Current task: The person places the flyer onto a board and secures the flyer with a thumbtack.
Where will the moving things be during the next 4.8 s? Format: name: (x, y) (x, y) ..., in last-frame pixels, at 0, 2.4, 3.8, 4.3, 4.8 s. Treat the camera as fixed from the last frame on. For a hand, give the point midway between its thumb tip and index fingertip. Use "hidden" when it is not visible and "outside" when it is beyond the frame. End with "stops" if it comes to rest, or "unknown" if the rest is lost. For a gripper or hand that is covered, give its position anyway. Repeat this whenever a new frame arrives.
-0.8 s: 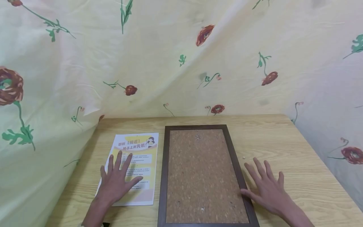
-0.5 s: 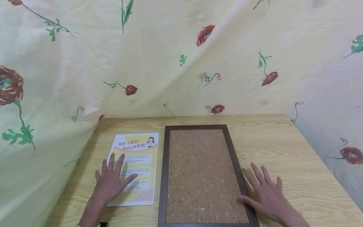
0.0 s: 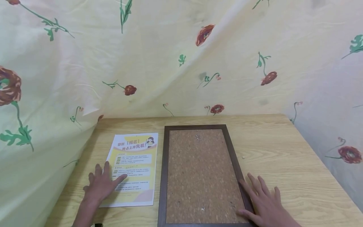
yellow and white printed flyer: (131, 167) (129, 168) (123, 168) (119, 166) (117, 164)
left hand: (122, 168) (106, 179) (95, 174) (93, 173) (90, 172)
right hand: (244, 194) (244, 208) stops

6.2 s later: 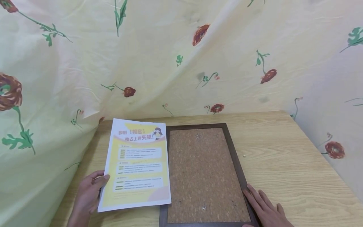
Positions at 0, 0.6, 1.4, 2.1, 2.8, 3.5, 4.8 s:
yellow and white printed flyer: (138, 163) (145, 162) (154, 164) (162, 165) (168, 165) (176, 165) (190, 165)
left hand: (114, 173) (124, 174) (132, 174) (141, 175) (148, 176) (156, 175) (170, 174)

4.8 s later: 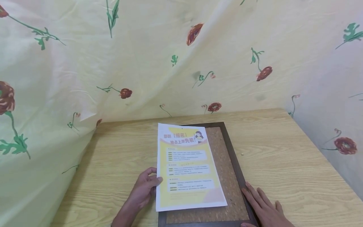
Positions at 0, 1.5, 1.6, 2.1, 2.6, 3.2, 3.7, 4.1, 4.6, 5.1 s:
yellow and white printed flyer: (187, 165) (199, 169) stops
left hand: (168, 174) (182, 176) (183, 175) (183, 176) (182, 176) (173, 175) (165, 182) (173, 195) (176, 204) (177, 205)

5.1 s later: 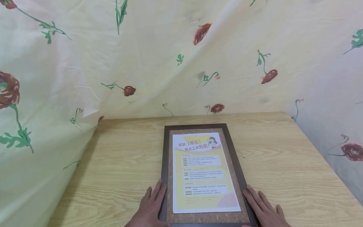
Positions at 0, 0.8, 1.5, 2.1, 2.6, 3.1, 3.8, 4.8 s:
small metal thumbtack: (244, 156) (244, 156) (244, 156) (244, 156) (244, 156) (244, 156) (243, 158) (239, 145)
right hand: (245, 208) (255, 174) (253, 158) (250, 155) (248, 157) (248, 159) (251, 159) (245, 146)

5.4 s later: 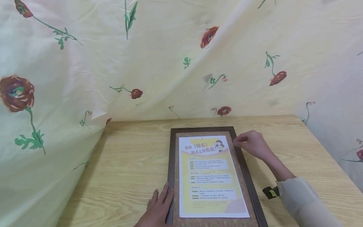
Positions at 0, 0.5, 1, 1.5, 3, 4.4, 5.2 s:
small metal thumbtack: (233, 143) (226, 139) (219, 135) (213, 131) (203, 132) (202, 138) (202, 139)
right hand: (240, 142) (233, 138) (226, 135) (219, 130) (209, 130) (208, 137) (208, 137)

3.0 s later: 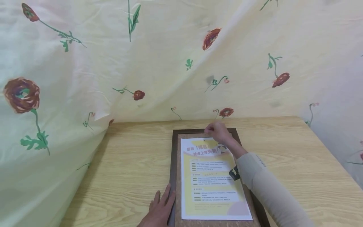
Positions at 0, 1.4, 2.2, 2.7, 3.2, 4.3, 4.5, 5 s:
right hand: (211, 132) (210, 138) (210, 139) (210, 138) (210, 138) (210, 137) (211, 137) (217, 137)

